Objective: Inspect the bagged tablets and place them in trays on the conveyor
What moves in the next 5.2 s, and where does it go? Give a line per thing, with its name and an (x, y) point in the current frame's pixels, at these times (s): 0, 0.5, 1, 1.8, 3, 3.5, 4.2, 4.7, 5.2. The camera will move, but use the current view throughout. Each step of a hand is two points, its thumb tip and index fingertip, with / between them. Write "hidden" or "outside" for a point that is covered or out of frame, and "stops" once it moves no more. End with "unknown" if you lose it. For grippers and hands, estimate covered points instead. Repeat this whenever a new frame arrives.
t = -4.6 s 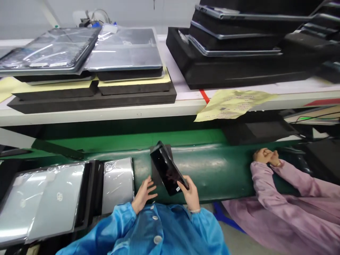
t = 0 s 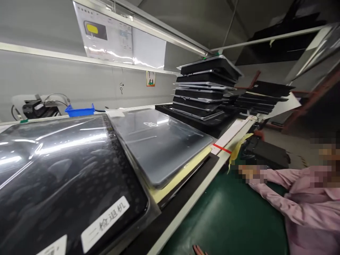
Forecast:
bagged blue tablet: hidden hidden hidden (175, 223) outside outside outside outside outside
bagged blue tablet: hidden hidden hidden (218, 232) outside outside outside (292, 253) outside

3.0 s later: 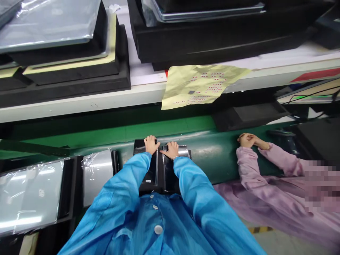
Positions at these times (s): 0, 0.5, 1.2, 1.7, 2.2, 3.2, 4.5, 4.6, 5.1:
bagged blue tablet: (146, 164) (145, 171) (146, 172) (147, 167) (119, 190) (125, 178) stops
bagged blue tablet: (174, 169) (185, 176) (184, 177) (191, 170) (179, 190) (181, 195) (179, 196) (178, 196) (176, 193)
left hand: (160, 140)/(158, 140) (138, 141)/(135, 146) (138, 163)/(135, 153) (140, 157)/(136, 144) (112, 179)/(109, 171) (109, 206)/(107, 221) (116, 201)/(113, 212) (114, 202)/(114, 212) (114, 206)/(114, 217)
right hand: (162, 146)/(166, 145) (199, 144)/(191, 148) (193, 170)/(193, 169) (197, 171)/(200, 167) (185, 193)/(192, 177) (173, 206)/(184, 197) (171, 209)/(181, 199) (171, 209)/(181, 200) (170, 205)/(181, 194)

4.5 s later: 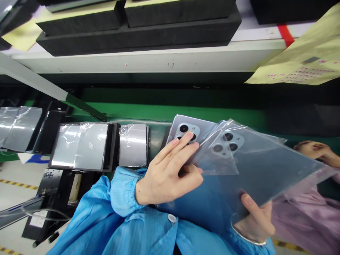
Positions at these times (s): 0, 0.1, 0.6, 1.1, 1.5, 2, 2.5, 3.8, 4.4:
bagged blue tablet: (189, 145) (188, 145) (184, 146) (178, 157) (173, 149) (170, 140) (176, 138) stops
bagged blue tablet: (247, 181) (246, 180) (241, 177) (222, 174) (214, 175) (215, 175) (224, 173) (226, 176) (226, 177)
left hand: (194, 164)/(193, 173) (191, 165)/(194, 173) (187, 169)/(192, 178) (168, 150)/(160, 124) (180, 145)/(173, 119) (193, 145)/(193, 154) (214, 181)/(211, 185) (210, 175)/(208, 178) (208, 176)/(211, 177)
right hand: (237, 190)/(246, 185) (238, 190)/(245, 185) (236, 186)/(245, 179) (233, 182)/(241, 176) (219, 179)/(237, 161) (219, 178)/(241, 163) (227, 182)/(246, 166) (225, 186)/(246, 171) (225, 185)/(249, 170)

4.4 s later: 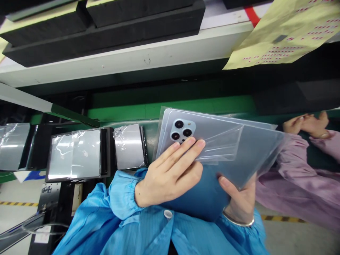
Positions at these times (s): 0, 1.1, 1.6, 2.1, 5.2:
bagged blue tablet: (164, 135) (201, 169) (192, 175) (198, 177) (172, 171)
bagged blue tablet: (214, 164) (198, 178) (189, 187) (195, 187) (172, 178)
left hand: (194, 167)/(198, 167) (167, 161)/(170, 154) (148, 171)/(163, 155) (160, 167)/(170, 158) (155, 187)/(142, 171)
right hand: (215, 173)/(236, 155) (208, 174)/(202, 165) (208, 182)/(203, 170) (226, 209)/(248, 179) (210, 174)/(208, 175)

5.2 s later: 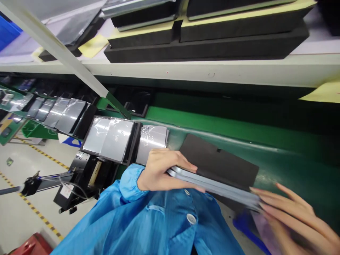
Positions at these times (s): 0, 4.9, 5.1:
bagged blue tablet: (215, 185) (235, 191) (226, 153)
left hand: (207, 193)/(194, 172) (213, 147)/(206, 138) (200, 138)/(195, 129)
right hand: (252, 206)/(258, 206) (283, 197)/(301, 193) (321, 201)/(335, 164)

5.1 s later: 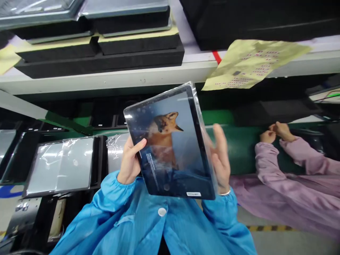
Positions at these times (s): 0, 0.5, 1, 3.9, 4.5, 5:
bagged blue tablet: (169, 144) (162, 158) (164, 160) hidden (256, 150) (256, 150)
bagged blue tablet: hidden (212, 143) (218, 147) hidden (290, 144) (290, 144)
black foam tray: (113, 113) hidden hidden (143, 119) (176, 143) (179, 148)
bagged dark-screen tablet: (103, 113) hidden hidden (130, 119) (159, 144) (161, 147)
bagged dark-screen tablet: hidden hidden hidden (158, 117) (192, 142) (191, 146)
left hand: (146, 138)/(143, 131) (144, 140)/(136, 125) (151, 140)/(143, 125) unknown
right hand: (214, 156)/(214, 130) (210, 177)/(219, 145) (219, 182)/(229, 148) (168, 115)/(170, 118) (208, 149)/(210, 153) (178, 149)/(188, 139)

